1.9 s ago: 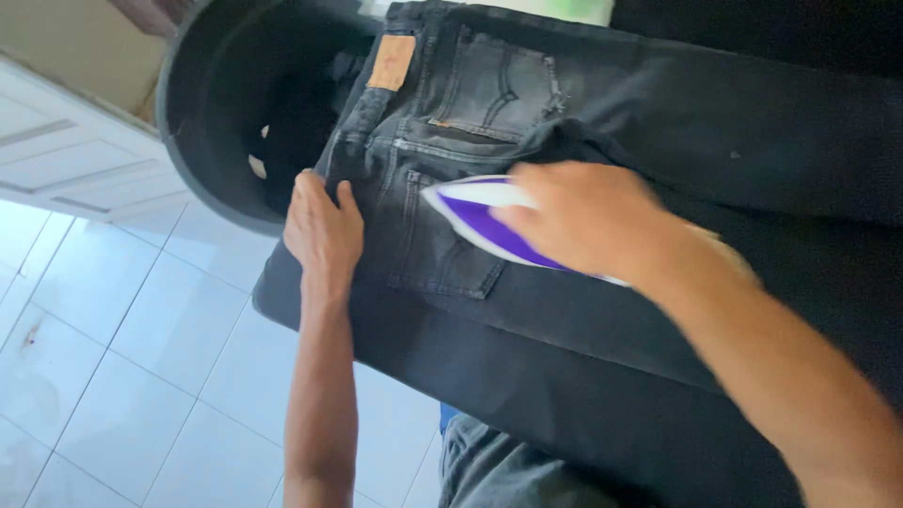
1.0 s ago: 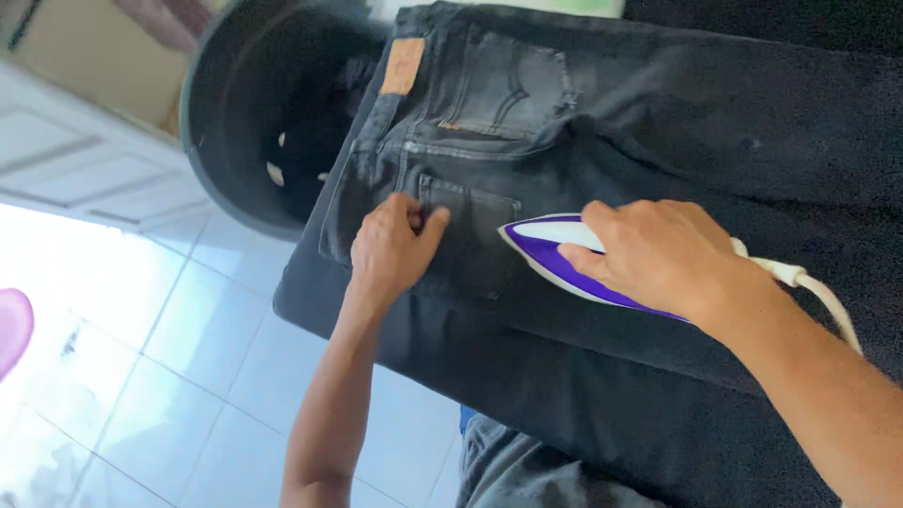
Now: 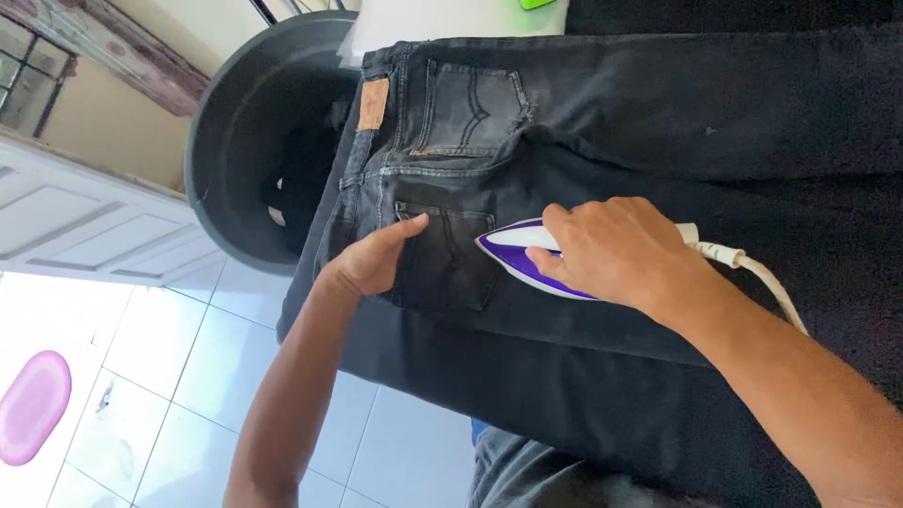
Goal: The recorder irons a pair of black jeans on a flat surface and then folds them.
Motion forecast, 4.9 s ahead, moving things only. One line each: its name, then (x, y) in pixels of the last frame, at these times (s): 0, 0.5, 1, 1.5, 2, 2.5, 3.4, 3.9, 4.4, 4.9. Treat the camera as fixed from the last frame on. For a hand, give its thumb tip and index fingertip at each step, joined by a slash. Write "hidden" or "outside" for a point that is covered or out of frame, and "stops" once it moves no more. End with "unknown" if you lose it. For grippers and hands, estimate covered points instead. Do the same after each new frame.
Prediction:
purple and white iron: (581, 258) (579, 259) (580, 258) (584, 258) (622, 256) (619, 253) (549, 243) (445, 249) (360, 232) (527, 357)
left hand: (419, 215)/(447, 221) (402, 228)/(386, 249) (418, 217)/(428, 235) (416, 230)/(438, 224) (417, 220)/(448, 223) (417, 217)/(449, 226) (310, 253)/(300, 244) (312, 277)/(295, 293) (305, 286)/(297, 293) (298, 286)/(290, 295)
right hand: (534, 254)/(569, 241) (533, 252)/(571, 239) (535, 253)/(572, 242) (536, 249)/(567, 235) (573, 231)/(616, 224) (571, 231)/(616, 228) (503, 244)/(555, 226) (391, 257)/(435, 230) (313, 241)/(353, 212) (476, 355)/(519, 325)

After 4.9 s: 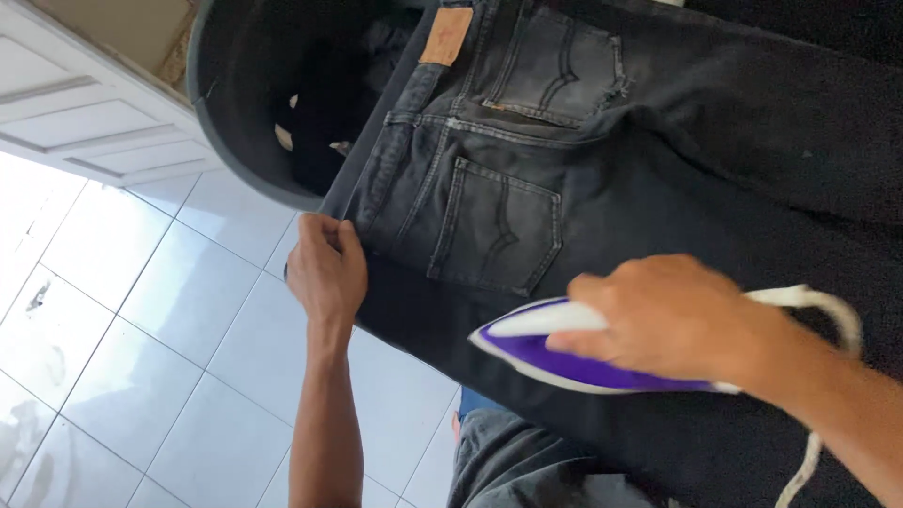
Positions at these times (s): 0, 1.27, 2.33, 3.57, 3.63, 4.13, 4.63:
purple and white iron: (607, 346) outside outside (636, 200) (636, 204) (807, 313) outside
left hand: (344, 223)/(333, 231) (480, 201)/(454, 146) (481, 201)/(462, 147) (446, 150)/(446, 105) (451, 148)/(442, 99) (459, 148)/(434, 86) (478, 150)/(437, 84)
right hand: (553, 333)/(596, 310) (846, 391)/(883, 382) outside (574, 205)/(629, 191) (575, 197)/(628, 183) (787, 291)/(831, 306) outside

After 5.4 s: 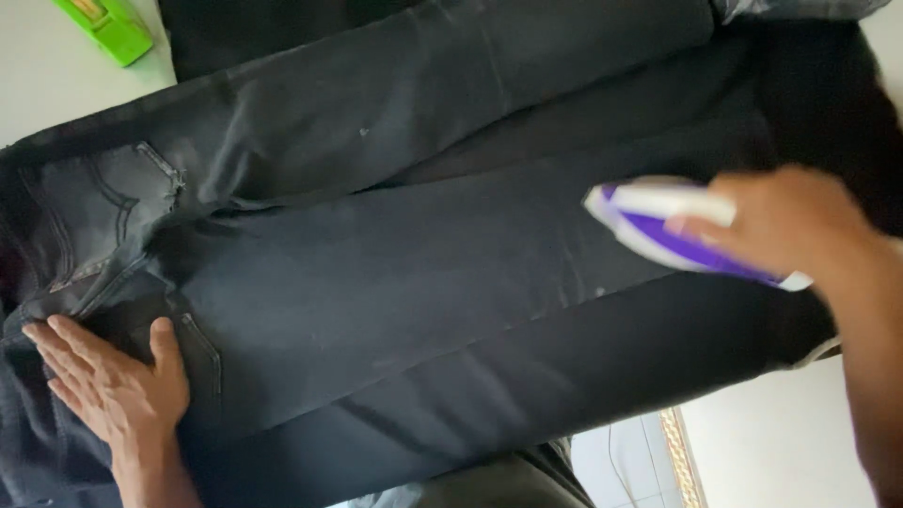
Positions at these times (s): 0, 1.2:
purple and white iron: (698, 233) (646, 232)
left hand: (168, 319)/(48, 321) (146, 338)/(26, 334)
right hand: (685, 225)/(732, 216) (628, 234)/(671, 195)

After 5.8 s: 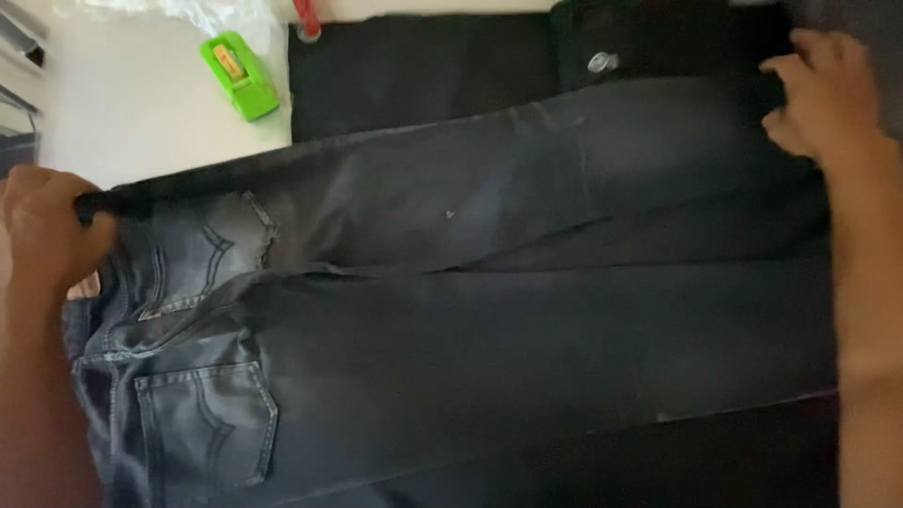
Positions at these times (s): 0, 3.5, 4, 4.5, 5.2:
black jeans: (451, 289) (489, 335) (483, 335) (480, 357) (467, 333)
left hand: (95, 219)/(90, 211) (119, 391)/(101, 401) (146, 328)/(132, 337) (278, 311)/(269, 283) (392, 450)/(391, 437)

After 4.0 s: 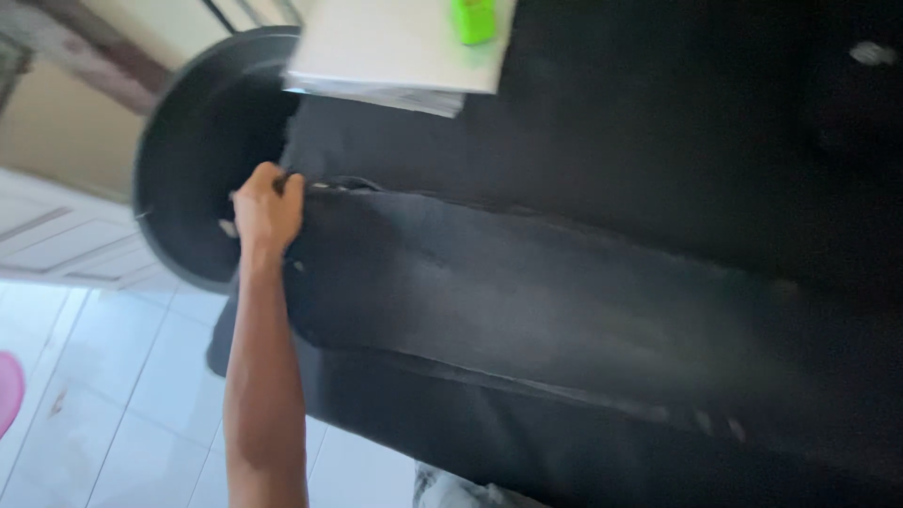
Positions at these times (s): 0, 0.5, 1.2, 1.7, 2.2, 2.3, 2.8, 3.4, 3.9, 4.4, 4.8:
purple and white iron: hidden hidden hidden outside (898, 307) (842, 286) (824, 311) (672, 283) (433, 243) outside (765, 321)
black jeans: (564, 303) (565, 315) (577, 281) stops
left hand: (302, 180)/(289, 185) (413, 197)/(414, 169) (473, 352)/(476, 341) (536, 307)/(535, 244) (533, 293)/(520, 219) (533, 292)/(516, 215) (533, 292)/(507, 210) (332, 242)/(289, 206) (334, 241)/(303, 209) stops

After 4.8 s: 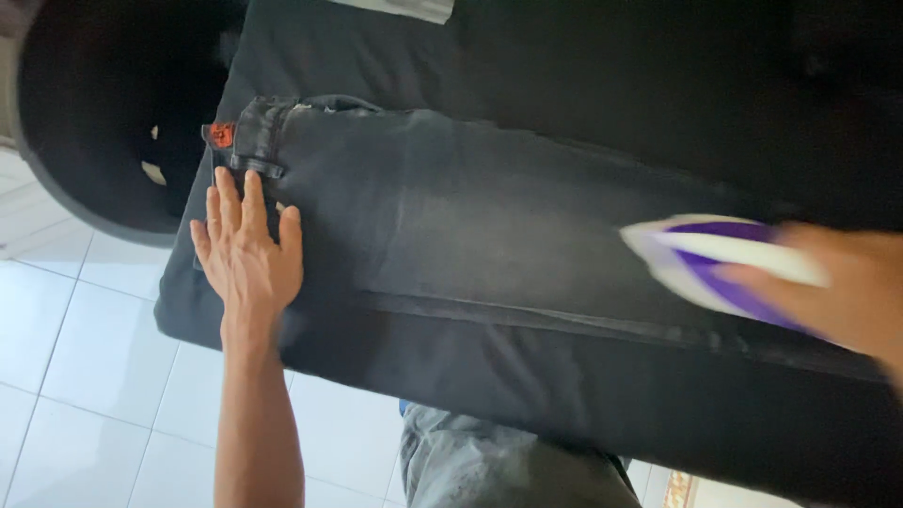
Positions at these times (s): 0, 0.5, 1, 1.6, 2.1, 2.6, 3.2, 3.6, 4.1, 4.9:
purple and white iron: (748, 275) (575, 256) outside (431, 212) (882, 297) outside outside stops
black jeans: (557, 240) (557, 240) (557, 240) (557, 240) (557, 240) (557, 240) (557, 240) (564, 240) (526, 227) (526, 227)
left hand: (290, 209)/(247, 171) (287, 216)/(247, 181) (282, 218)/(241, 185) (283, 225)/(242, 187) (270, 225)/(228, 194) (260, 209)/(233, 196) (840, 271)/(813, 175) (820, 228)/(797, 187) (713, 186)/(692, 178) (796, 272)/(827, 209)
right hand: (699, 284)/(728, 269) (516, 277)/(551, 261) (901, 309)/outside (372, 208)/(420, 187) (806, 271)/(866, 278) outside outside outside (881, 291)/(902, 260) (803, 298)/(864, 252)

